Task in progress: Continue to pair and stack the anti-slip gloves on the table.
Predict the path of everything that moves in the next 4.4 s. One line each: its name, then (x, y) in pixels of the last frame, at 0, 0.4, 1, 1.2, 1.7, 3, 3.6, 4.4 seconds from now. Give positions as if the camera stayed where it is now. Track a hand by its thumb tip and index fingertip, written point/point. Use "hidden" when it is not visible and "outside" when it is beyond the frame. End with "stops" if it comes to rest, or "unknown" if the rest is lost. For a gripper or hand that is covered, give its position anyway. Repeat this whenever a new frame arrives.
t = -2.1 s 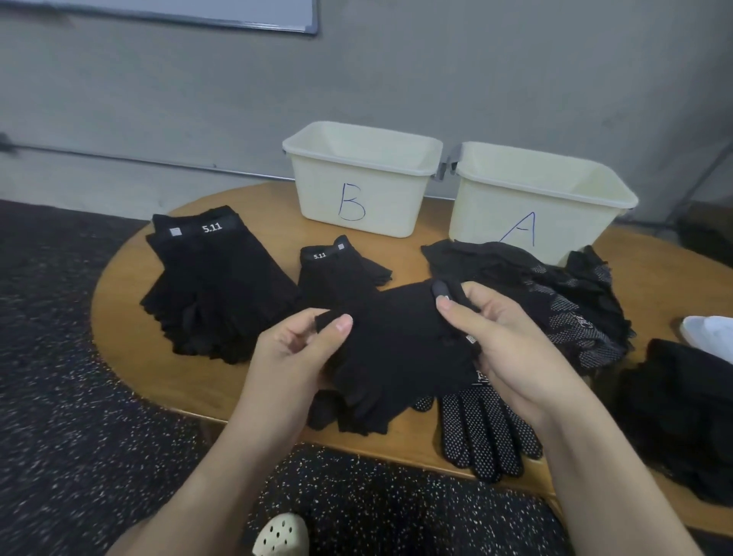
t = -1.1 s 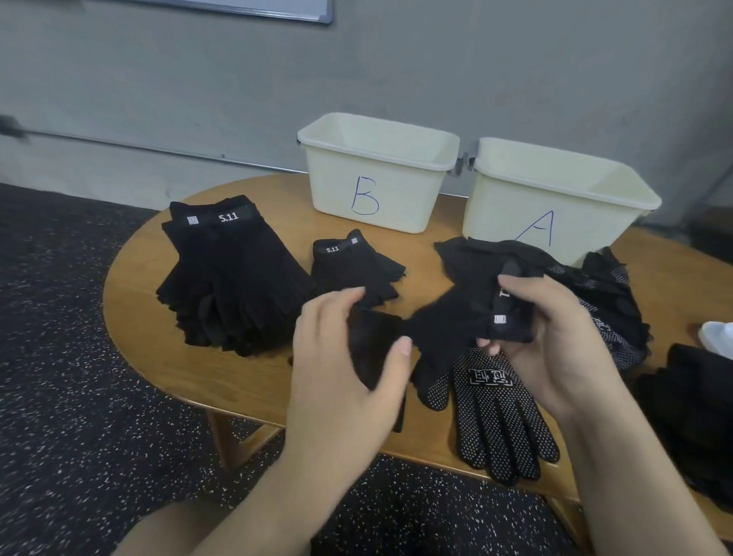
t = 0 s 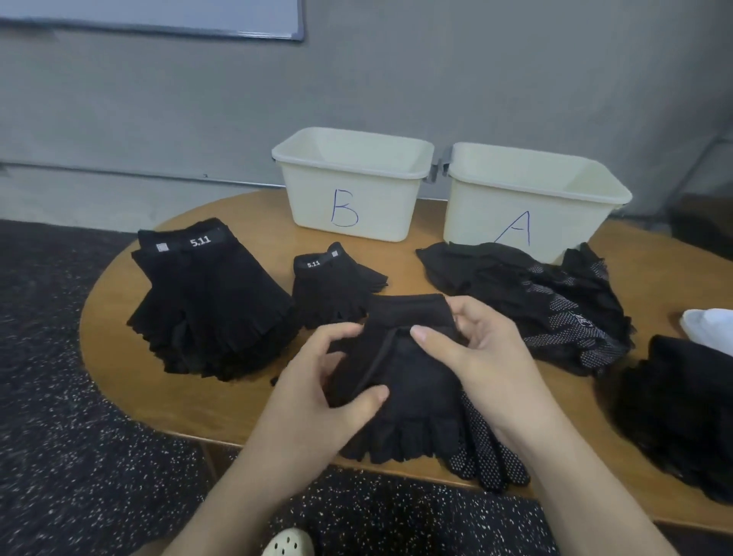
black fingerless glove: (401, 378) (358, 371) (357, 375) (371, 376) (363, 383) (361, 367) stops
black dotted anti-slip glove: hidden hidden hidden hidden hidden (513, 299) (522, 300) (536, 243)
left hand: (384, 390)/(376, 340) (324, 347)/(324, 363) (313, 348)/(309, 346) (353, 381)/(361, 365) (356, 402)/(357, 354) (495, 389)/(488, 337) (482, 397)/(469, 368) (519, 366)/(491, 301)
right hand: (415, 332)/(417, 314) (382, 331)/(384, 324) (381, 337)/(398, 309) (380, 340)/(396, 312) (370, 366)/(353, 321) (544, 310)/(535, 299) (559, 297)/(551, 290) (595, 196)/(596, 218)

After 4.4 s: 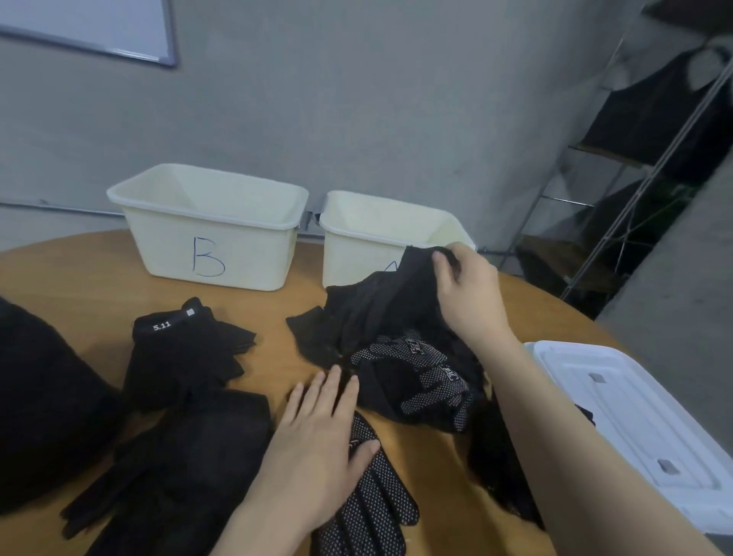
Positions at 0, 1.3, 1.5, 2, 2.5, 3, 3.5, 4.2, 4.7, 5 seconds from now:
black dotted anti-slip glove: (395, 298) (426, 478) (412, 467) (361, 463) (337, 460) (342, 468) (342, 468) (313, 462) (305, 460) (305, 458)
left hand: (381, 429)/(357, 359) (389, 517)/(392, 537) (385, 509)/outside (297, 479)/(292, 545) (277, 472)/(276, 536) (277, 485)/(278, 532) (286, 485)/(256, 535) (308, 402)/(306, 388) (308, 392)/(306, 385) (309, 390)/(310, 380)
right hand: (439, 255)/(441, 276) (431, 394)/(419, 418) (413, 384)/(424, 418) (356, 376)/(388, 399) (333, 367)/(342, 389) (341, 391)/(351, 368) (372, 440)/(374, 413) (302, 458)/(315, 399) (289, 478)/(315, 399) (298, 476)/(312, 401)

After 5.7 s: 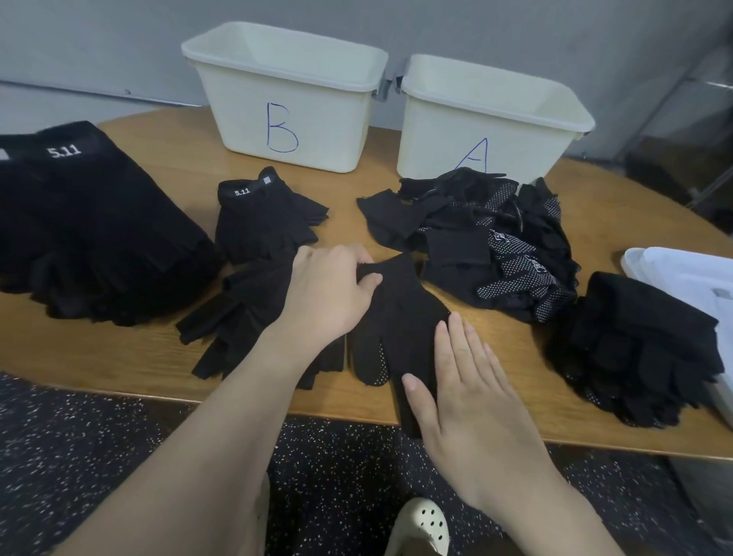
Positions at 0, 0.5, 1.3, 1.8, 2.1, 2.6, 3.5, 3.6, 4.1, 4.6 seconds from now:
black dotted anti-slip glove: hidden hidden hidden hidden hidden hidden hidden (445, 368) (582, 370) (731, 338)
black dotted anti-slip glove: (403, 327) (400, 325) (433, 359) (429, 362) (431, 366) (415, 360) (433, 358) (436, 356) (576, 364) (707, 326)
left hand: (377, 264)/(371, 260) (390, 267)/(393, 246) (415, 390)/(428, 363) (424, 357)/(429, 316) (423, 362)/(427, 309) (411, 358)/(391, 295) (419, 339)/(418, 332) (435, 328)/(438, 322) (552, 356)/(576, 334) (706, 297)/(703, 305)
right hand: (420, 377)/(446, 311) (404, 353)/(409, 310) (444, 332)/(456, 308) (445, 338)/(442, 307) (457, 318)/(433, 291) (435, 348)/(434, 297) (448, 347)/(422, 300) (456, 337)/(452, 319) (632, 339)/(618, 343) outside

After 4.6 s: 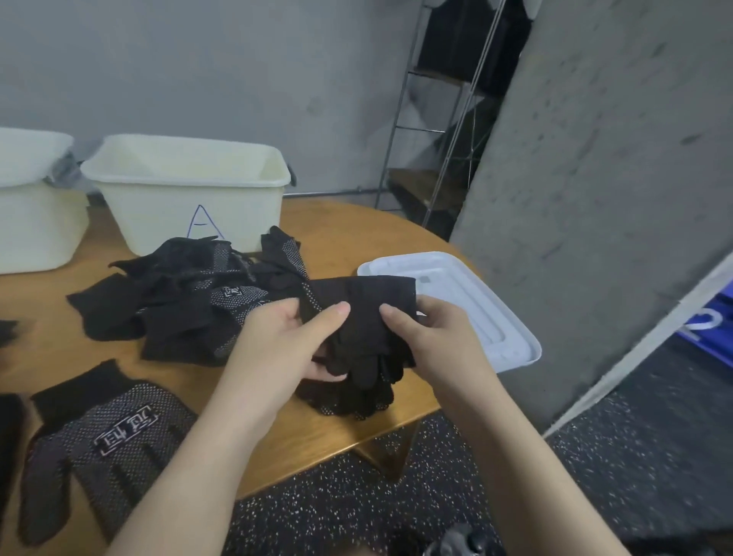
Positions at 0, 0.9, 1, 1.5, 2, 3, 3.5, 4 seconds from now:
black dotted anti-slip glove: (361, 323) (351, 328) (350, 329) (347, 350) (333, 339) stops
left hand: (341, 305)/(349, 309) (319, 313)/(313, 319) (308, 304)/(299, 308) (339, 333)/(333, 292) (322, 339)/(315, 288) (92, 417)/(102, 363) (95, 416)/(113, 364) (106, 410)/(123, 361)
right hand: (387, 306)/(378, 307) (382, 304)/(406, 336) (392, 299)/(408, 319) (357, 331)/(355, 301) (353, 334)/(354, 301) (168, 314)/(193, 287) (237, 330)/(231, 292) (246, 312)/(252, 293)

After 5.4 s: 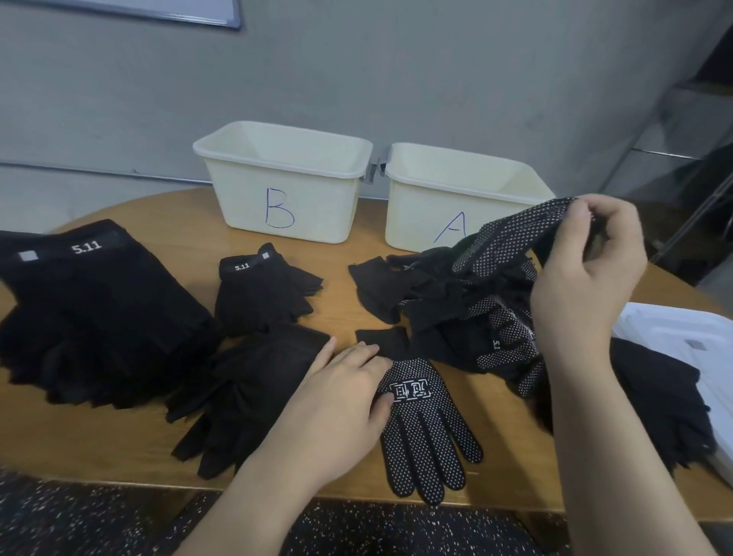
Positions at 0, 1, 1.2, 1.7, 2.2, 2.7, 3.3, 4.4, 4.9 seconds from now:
black dotted anti-slip glove: (527, 235) (408, 370) (427, 382) (420, 370) (410, 365) (428, 326) (408, 358) (416, 421) (398, 407)
left hand: (396, 377)/(402, 337) (344, 332)/(319, 296) (375, 355)/(381, 307) (363, 329)/(384, 329) (365, 343)/(373, 343) (373, 337)/(370, 305) (376, 329)/(384, 376) (363, 359)/(354, 384) (349, 349)/(340, 371)
right hand: (581, 210)/(565, 206) (419, 313)/(406, 327) (421, 323)/(410, 338) (428, 396)/(427, 395) (452, 313)/(434, 306) (457, 304)/(432, 288) (467, 293)/(435, 284) (397, 359)/(433, 381) (392, 351)/(404, 361)

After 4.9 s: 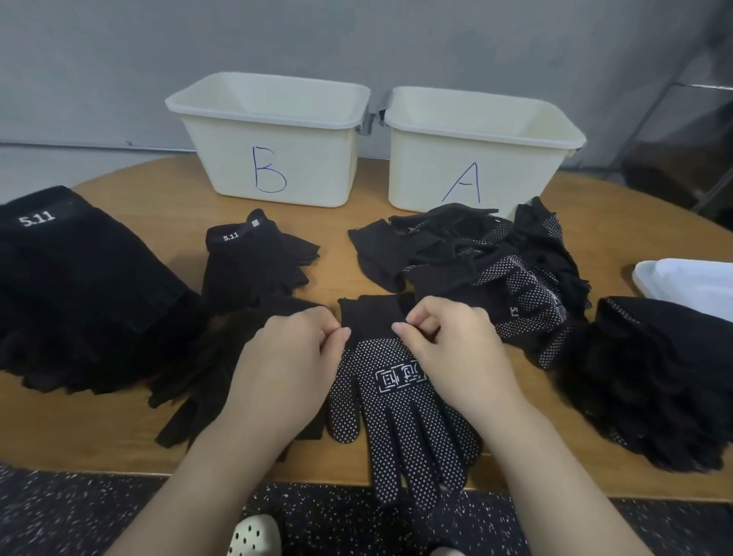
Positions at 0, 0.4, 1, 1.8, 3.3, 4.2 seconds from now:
black dotted anti-slip glove: (403, 384) (400, 381) (395, 375) (395, 379) (426, 382) (426, 382)
black dotted anti-slip glove: (493, 292) (493, 292) (493, 292) (493, 292) (455, 281) (453, 289)
left hand: (346, 323)/(336, 347) (355, 319)/(345, 332) (355, 323)/(342, 333) (407, 376)/(384, 308) (431, 342)/(412, 295) (430, 285)/(416, 267)
right hand: (395, 322)/(409, 334) (402, 317)/(417, 330) (397, 309)/(413, 315) (407, 367)/(405, 313) (444, 284)/(457, 261) (436, 313)/(442, 276)

